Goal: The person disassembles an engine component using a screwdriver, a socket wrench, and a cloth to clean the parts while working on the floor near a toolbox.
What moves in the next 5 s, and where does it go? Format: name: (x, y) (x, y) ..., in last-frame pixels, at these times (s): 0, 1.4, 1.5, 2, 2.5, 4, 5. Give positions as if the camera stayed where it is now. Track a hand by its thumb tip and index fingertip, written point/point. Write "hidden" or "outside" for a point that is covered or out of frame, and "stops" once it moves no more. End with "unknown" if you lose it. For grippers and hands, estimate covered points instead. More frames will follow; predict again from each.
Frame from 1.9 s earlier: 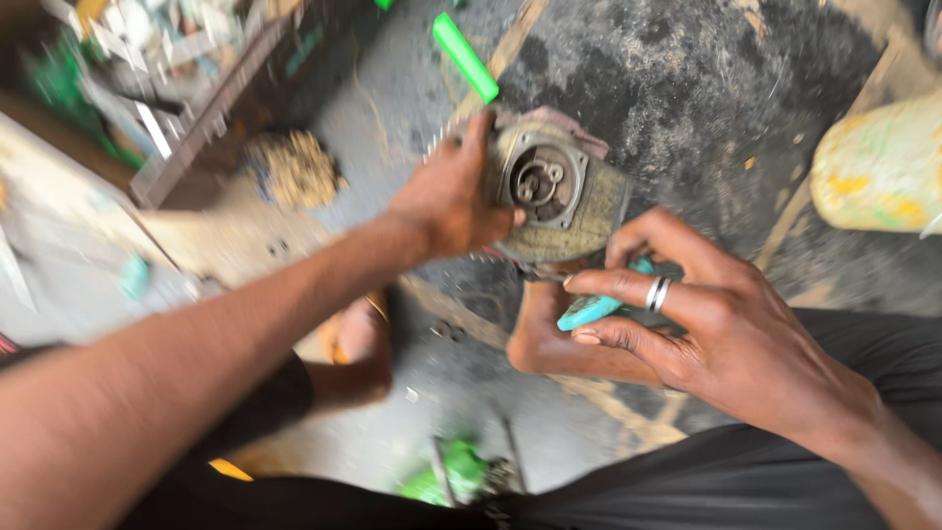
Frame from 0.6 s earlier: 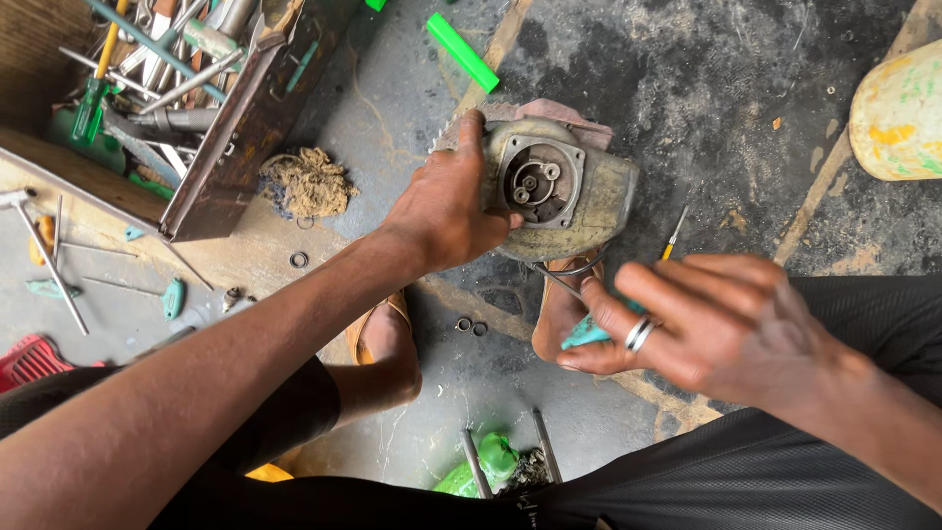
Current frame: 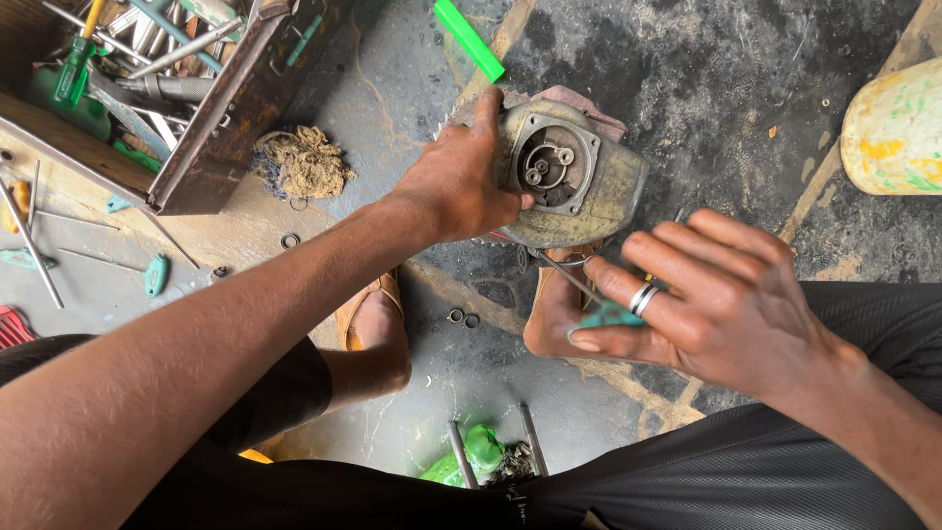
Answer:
small grey metal engine: (567, 171) (561, 177) (560, 174) (562, 173) (556, 174) (551, 168) (535, 176)
teal T-handle hex key: (603, 309) (611, 328) (611, 328) (587, 321) (569, 336) (584, 302) (521, 303)
left hand: (522, 211)/(484, 83) (518, 214)/(482, 89) (517, 216)/(485, 89) (517, 212)/(482, 81) (534, 216)/(480, 87) (547, 222)/(494, 91) (529, 152)/(497, 97)
right hand: (587, 347)/(613, 275) (709, 280)/(669, 259) (659, 316)/(633, 291) (608, 346)/(580, 296) (533, 380)/(534, 348) (578, 234)/(580, 285) (533, 250)/(578, 312)

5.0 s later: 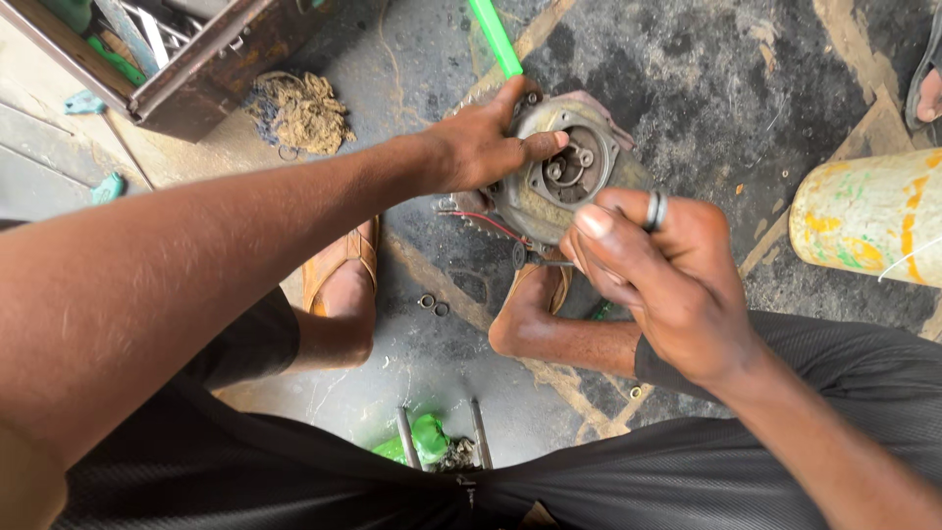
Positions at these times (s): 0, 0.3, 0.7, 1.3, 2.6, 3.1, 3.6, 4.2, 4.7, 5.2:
small grey metal engine: (562, 171) (544, 167) (539, 167) (559, 134) (584, 184) (563, 179) (563, 179) (559, 178) stops
teal T-handle hex key: (577, 265) (550, 207) (535, 195) (539, 203) (497, 212) (671, 112) (660, 79) (589, 100) hidden hidden
left hand: (568, 144)/(537, 91) (561, 131)/(538, 96) (560, 131)/(535, 93) (561, 151)/(526, 70) (586, 160)/(541, 73) (571, 157)/(531, 78) (569, 158)/(529, 87) (566, 155)/(530, 93) (575, 143)/(524, 98) (560, 142)/(525, 75)
right hand: (598, 216)/(624, 283) (572, 175)/(593, 244) (558, 162)/(581, 225) (484, 207)/(525, 253) (438, 201)/(460, 242) (600, 49)/(620, 113) (625, 8)/(661, 84) (568, 32)/(614, 85) (501, 62)/(557, 108) (514, 21)/(538, 85)

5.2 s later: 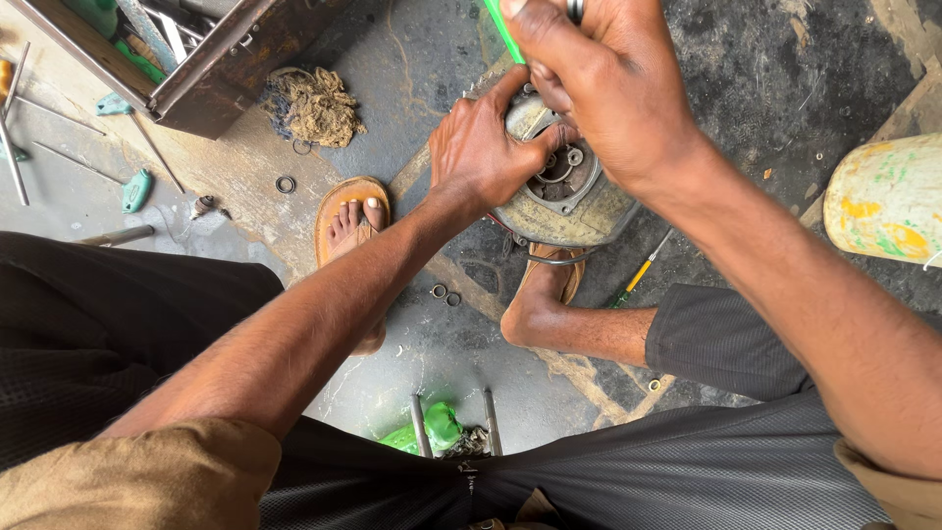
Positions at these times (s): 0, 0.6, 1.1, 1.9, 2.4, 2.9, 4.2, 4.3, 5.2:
small grey metal engine: (567, 177) (566, 168) (567, 169) (563, 170) (564, 166) (568, 149) (557, 171) (557, 168) (570, 140)
teal T-handle hex key: hidden hidden (733, 93) (659, 122) hidden hidden (646, 213) (641, 211) (682, 191)
left hand: (571, 134)/(535, 64) (580, 137)/(536, 69) (583, 133)/(526, 67) (578, 134)/(534, 76) (581, 127)/(533, 92) (576, 105)/(521, 97) (567, 134)/(525, 107) (568, 133)/(525, 107) (493, 82)/(500, 138)
right hand: (512, 10)/(540, 77) (529, 18)/(575, 79) (697, 32)/(728, 92) (644, 85)/(683, 138) (637, 65)/(646, 122) (659, 33)/(669, 99) (600, 226)/(616, 182) (600, 225)/(614, 177) (615, 222)/(633, 151)

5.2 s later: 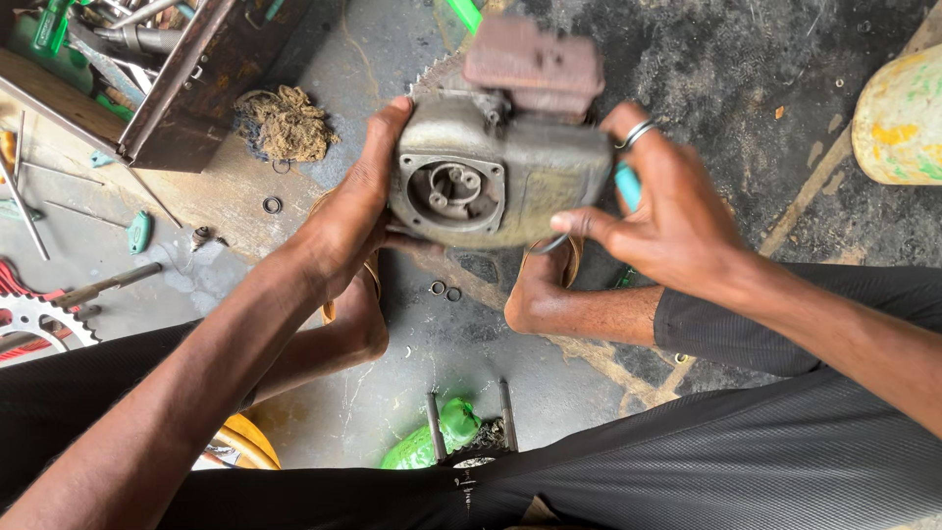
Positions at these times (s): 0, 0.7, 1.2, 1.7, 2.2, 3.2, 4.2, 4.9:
small grey metal engine: (500, 147) (452, 154) (477, 238) (480, 168) (497, 159) (513, 141) (488, 136) (476, 147)
teal T-handle hex key: (627, 185) (643, 166) (616, 146) (595, 129) (629, 185) (638, 183) (585, 151) (614, 122)
left hand: (390, 108)/(442, 149) (367, 180)/(438, 167) (416, 211)/(475, 222) (371, 188)/(461, 161) (415, 166)/(481, 156) (561, 207)/(453, 103) (507, 198)/(422, 104) (478, 170)/(389, 103)
right hand: (559, 228)/(570, 148) (546, 278)/(622, 16) (539, 308)/(498, 142) (547, 163)/(506, 116) (559, 133)/(546, 141) (578, 109)/(570, 157) (532, 173)/(535, 125) (533, 124)/(563, 170)

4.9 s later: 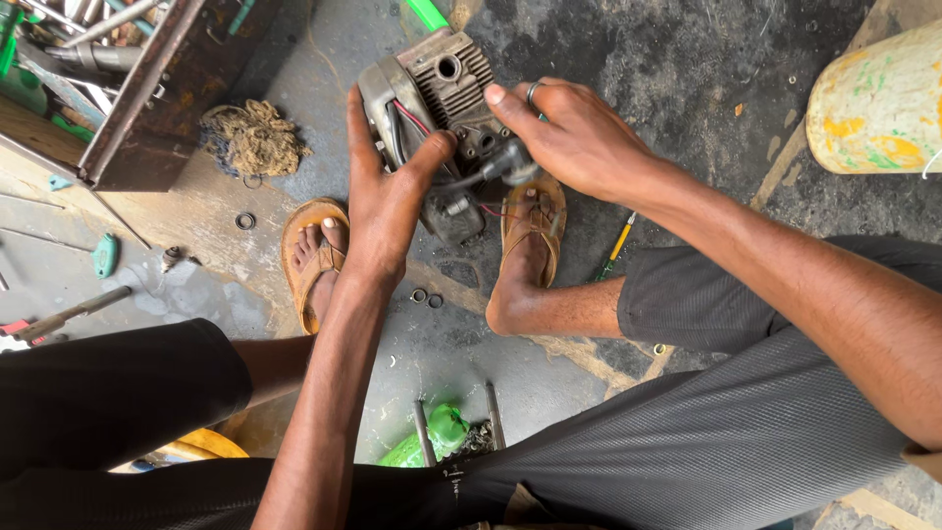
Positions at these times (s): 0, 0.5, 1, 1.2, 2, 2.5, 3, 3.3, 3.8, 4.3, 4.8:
small grey metal engine: (439, 125) (446, 136) (444, 132) (461, 120) (449, 138) (452, 139) (472, 125) (499, 128) (467, 168) (426, 161) (387, 166)
teal T-handle hex key: (571, 109) (588, 88) (783, 41) (722, 84) (595, 176) stops
left hand: (441, 143)/(353, 88) (465, 162)/(340, 68) (458, 189)/(345, 70) (463, 183)/(368, 54) (434, 178)/(395, 75) (442, 183)/(395, 67) (452, 175)/(398, 98) (284, 279)/(196, 182) outside (55, 400)/(36, 386) (127, 305)/(94, 290)
right hand: (490, 98)/(523, 146) (547, 106)/(530, 80) (711, 105)/(713, 83) (609, 205)/(580, 171) (549, 165)/(541, 111) (545, 164)/(541, 142) (562, 139)/(547, 120) (573, 126)/(559, 109) (557, 162)/(542, 135) (367, 245)/(355, 227) (322, 293)/(310, 275)

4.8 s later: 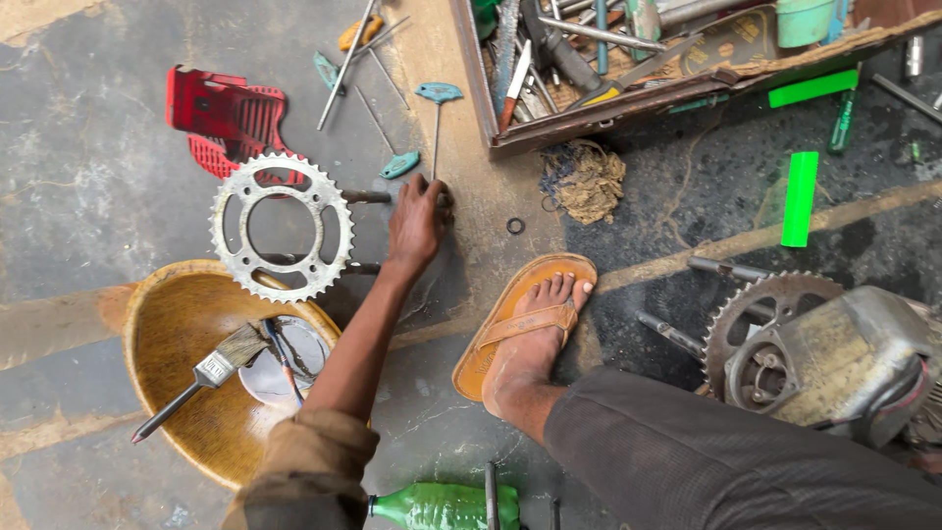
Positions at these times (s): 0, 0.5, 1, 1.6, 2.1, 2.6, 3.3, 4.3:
small grey metal engine: (839, 365) (874, 388) (894, 432) (879, 416) (879, 416) (922, 401) (936, 404) outside
spark plug: (498, 218) (544, 225) (824, 374) outside outside outside outside outside
left hand: (444, 212)/(440, 185) (567, 251)/(559, 220) outside outside outside (941, 463)/outside (934, 463)/outside (941, 468)/outside
right hand: (597, 348)/(593, 322) (939, 470)/(937, 436) outside/(936, 442) outside outside outside outside outside

